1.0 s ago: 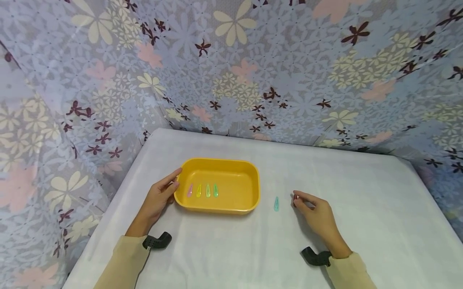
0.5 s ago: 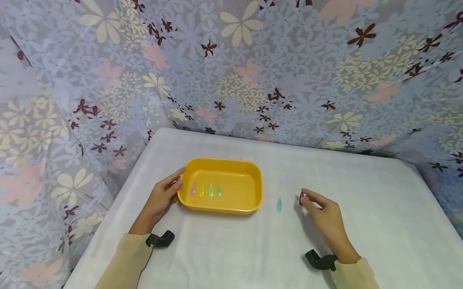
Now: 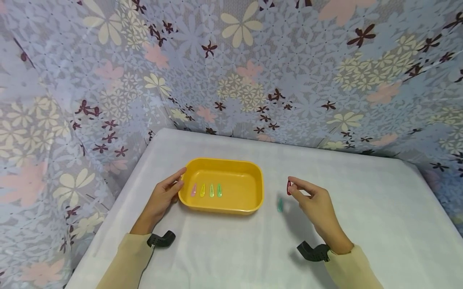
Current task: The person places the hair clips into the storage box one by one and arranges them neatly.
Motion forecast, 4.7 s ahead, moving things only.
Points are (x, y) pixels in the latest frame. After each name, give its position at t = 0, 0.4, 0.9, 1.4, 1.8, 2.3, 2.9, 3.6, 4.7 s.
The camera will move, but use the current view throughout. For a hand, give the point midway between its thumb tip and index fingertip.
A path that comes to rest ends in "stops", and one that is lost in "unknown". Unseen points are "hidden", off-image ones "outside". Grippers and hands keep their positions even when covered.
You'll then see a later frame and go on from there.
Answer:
red hair clip: (289, 189) (273, 184) (246, 181) (227, 187) (226, 191) stops
right hand: (292, 182) (276, 178) (250, 176) (230, 183) (228, 185) (230, 187) (249, 172) (287, 202) (282, 205)

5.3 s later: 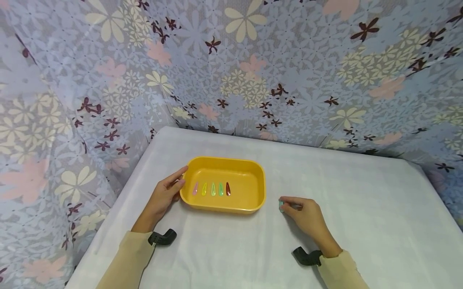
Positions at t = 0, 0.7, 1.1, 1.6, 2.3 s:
light blue hair clip: (281, 205) (278, 194) (265, 187) (242, 182) hidden
right hand: (286, 201) (283, 190) (270, 181) (248, 176) (236, 182)

